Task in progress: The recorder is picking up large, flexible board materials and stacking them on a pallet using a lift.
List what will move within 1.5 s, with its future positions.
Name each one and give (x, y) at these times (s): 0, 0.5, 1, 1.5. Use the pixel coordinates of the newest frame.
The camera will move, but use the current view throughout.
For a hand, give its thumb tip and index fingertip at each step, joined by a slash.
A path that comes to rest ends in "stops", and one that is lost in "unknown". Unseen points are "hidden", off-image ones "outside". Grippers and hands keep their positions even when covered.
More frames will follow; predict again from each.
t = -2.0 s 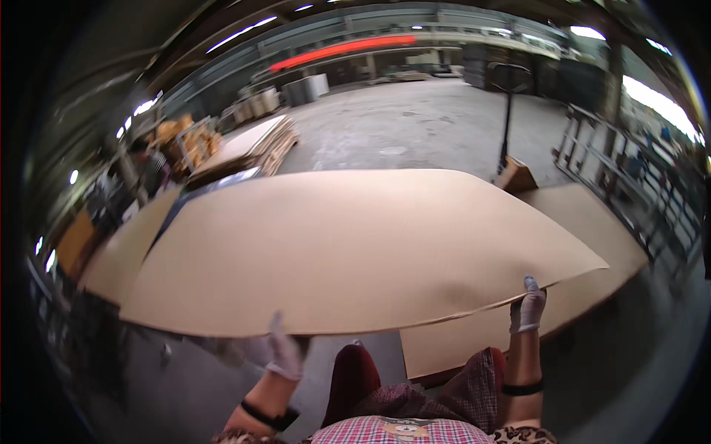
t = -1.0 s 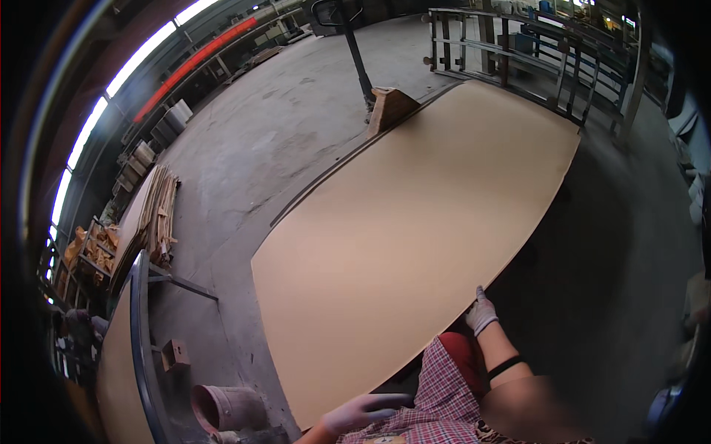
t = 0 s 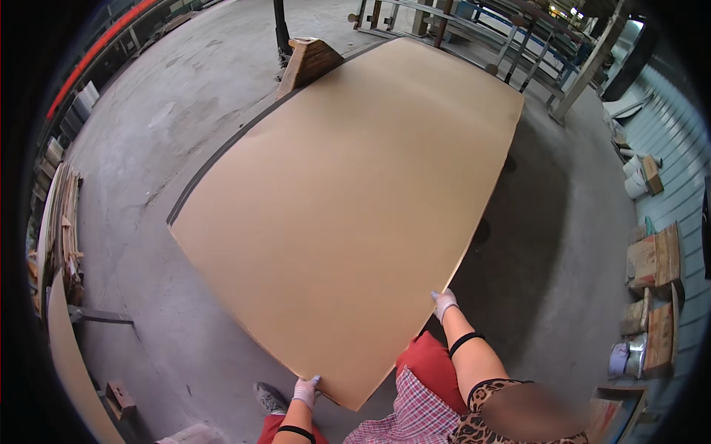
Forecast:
large tan flexible sheet: (355, 194) (348, 209) stops
left hand: (318, 376)/(310, 368) (270, 407)/(251, 395) outside unknown
right hand: (429, 292)/(431, 286) (436, 284)/(443, 278) (446, 288)/(447, 281) outside

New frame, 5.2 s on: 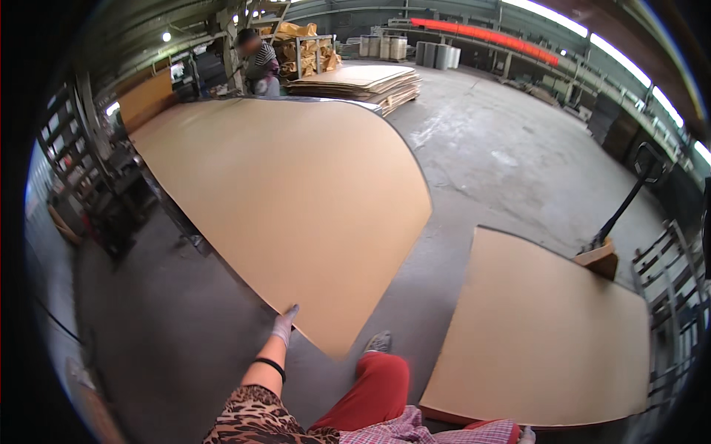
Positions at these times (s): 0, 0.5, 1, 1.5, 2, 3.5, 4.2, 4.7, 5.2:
large tan flexible sheet: (294, 194) (386, 145) (580, 335) (603, 375) (582, 355) (496, 386) stops
large tan flexible sheet: hidden (171, 122) (171, 122) (171, 122) (171, 122) (171, 122) (287, 156) (495, 253) (625, 354)
left hand: (300, 306)/(296, 303) (532, 196)/(549, 199) (284, 269)/(303, 267) (461, 415)/(465, 411) (429, 344)/(429, 344) (453, 321)/(444, 313) (453, 243)/(464, 251) (262, 231)/(282, 231) (453, 403)/(458, 397)
right hand: (526, 425)/(524, 426) (514, 377)/(526, 360) (599, 386)/(602, 379) (572, 426)/(571, 420) (529, 418)/(524, 420) (500, 431)/(497, 433) (495, 385)/(502, 375) (641, 328)/(652, 316) (661, 395)/(656, 386)

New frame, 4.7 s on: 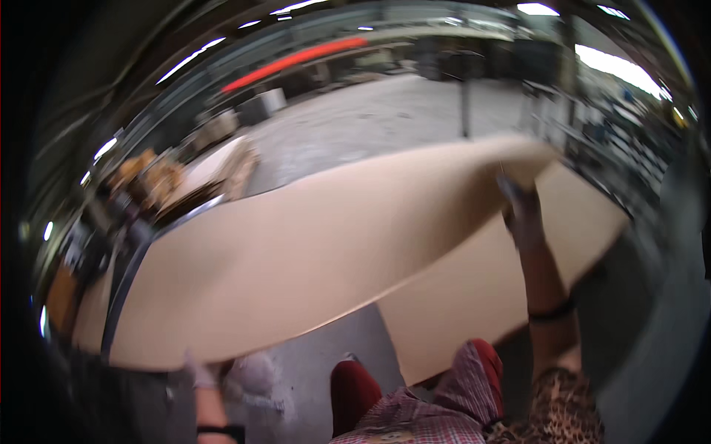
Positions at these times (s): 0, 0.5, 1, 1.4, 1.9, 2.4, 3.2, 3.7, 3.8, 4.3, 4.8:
large tan flexible sheet: (317, 250) (458, 237) (502, 222) (471, 230) (467, 240) (483, 259) (468, 255) stops
large tan flexible sheet: (94, 311) (94, 311) (94, 311) (94, 311) (94, 311) (94, 311) (94, 311) (184, 285) (176, 281) (210, 245) (399, 208)
left hand: (188, 346)/(201, 338) (392, 372)/(397, 365) (411, 337)/(420, 332) (388, 301)/(376, 294) (390, 315)/(387, 313) (405, 386)/(401, 386) (310, 348)/(282, 335) (274, 324)/(281, 319) (281, 304)/(290, 298) (170, 307)/(178, 303) (264, 328)/(267, 321)
right hand: (503, 195)/(503, 178) (611, 211)/(598, 209) (513, 280)/(506, 282) (501, 312)/(498, 315) (504, 309)/(503, 312) (513, 339)/(517, 343) (519, 353)/(518, 356) (484, 319)/(485, 315) (420, 329)/(415, 322) (393, 188)/(394, 178) (629, 139)/(619, 139)

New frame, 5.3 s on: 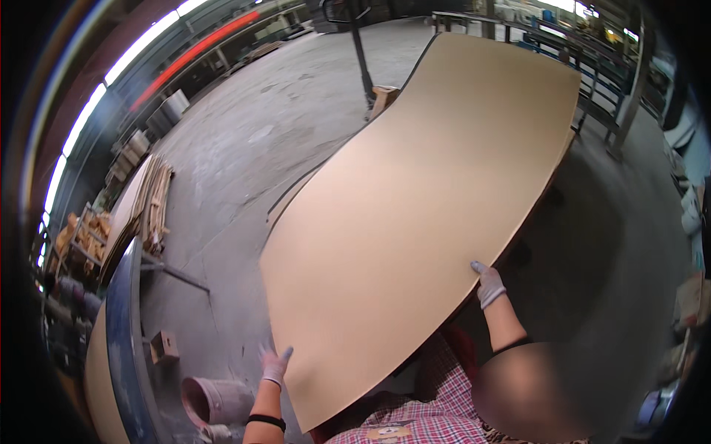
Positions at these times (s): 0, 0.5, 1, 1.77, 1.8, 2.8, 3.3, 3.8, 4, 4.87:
large tan flexible sheet: (100, 383) (100, 383) (100, 383) (100, 383) (100, 383) (121, 374) (146, 307) (283, 281) (392, 252) (406, 213)
left hand: (290, 349)/(275, 337) (331, 321)/(325, 313) (353, 327)/(342, 321) (255, 430)/(264, 427) (250, 433)/(261, 429) (199, 367)/(201, 359) (157, 381)/(162, 376) (299, 394)/(304, 379) (337, 425)/(358, 410) (336, 315)/(333, 311)
right hand: (475, 260)/(474, 256) (478, 283)/(480, 281) (476, 295)/(478, 295) (479, 303)/(486, 305) (483, 299)/(490, 300) (244, 347)/(243, 345) (347, 115)/(343, 109) (543, 162)/(518, 148) (528, 267)/(506, 252) (479, 287)/(481, 286)

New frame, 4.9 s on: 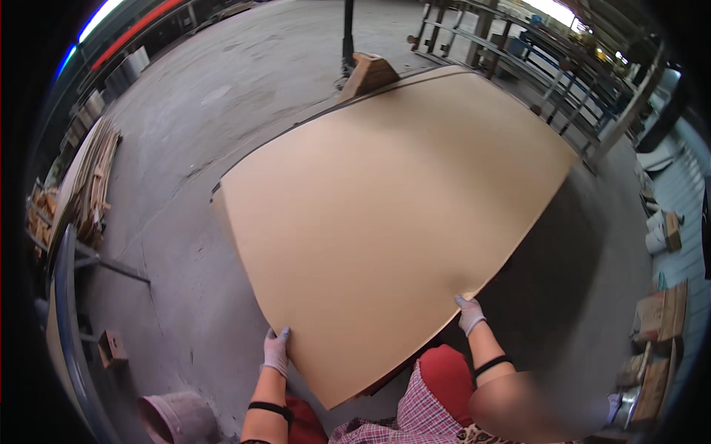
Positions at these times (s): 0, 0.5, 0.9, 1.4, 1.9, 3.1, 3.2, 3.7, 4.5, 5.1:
large tan flexible sheet: hidden hidden hidden hidden (84, 385) (92, 295) (87, 276) (322, 238) (388, 215) (401, 209)
left hand: (293, 329)/(289, 322) (309, 344)/(293, 336) (302, 346)/(284, 338) outside (160, 424)/(157, 414) outside unknown
right hand: (459, 295)/(459, 293) (453, 304)/(454, 303) (470, 304)/(479, 305) (458, 289)/(461, 284) (381, 310)/(381, 301) outside outside (545, 217)/(517, 201) (477, 276)/(478, 273) (459, 290)/(461, 288)

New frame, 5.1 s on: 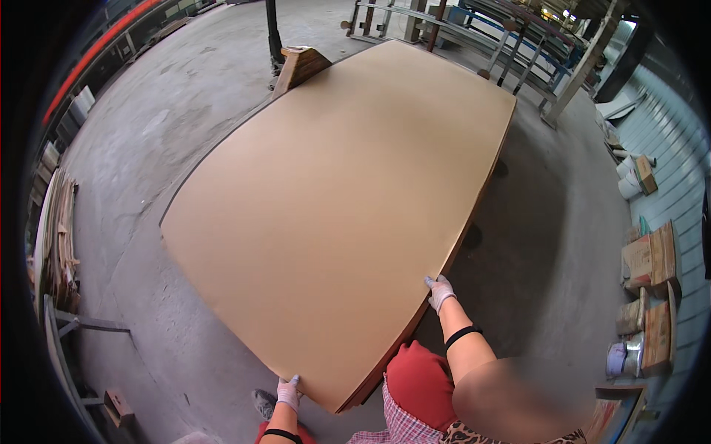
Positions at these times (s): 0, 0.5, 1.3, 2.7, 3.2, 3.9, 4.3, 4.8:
large tan flexible sheet: (344, 205) (304, 231) (304, 231) (304, 231) hidden hidden hidden hidden
large tan flexible sheet: hidden hidden hidden (145, 337) (329, 205) (313, 214) (346, 205) (330, 212)
left hand: (298, 375)/(290, 370) (138, 349)/(148, 339) outside unknown
right hand: (427, 277)/(429, 274) (319, 322)/(311, 317) outside (621, 66)/(602, 51) (440, 249)/(435, 243) (423, 274)/(426, 272) (424, 293)/(426, 286) (418, 300)/(425, 292)

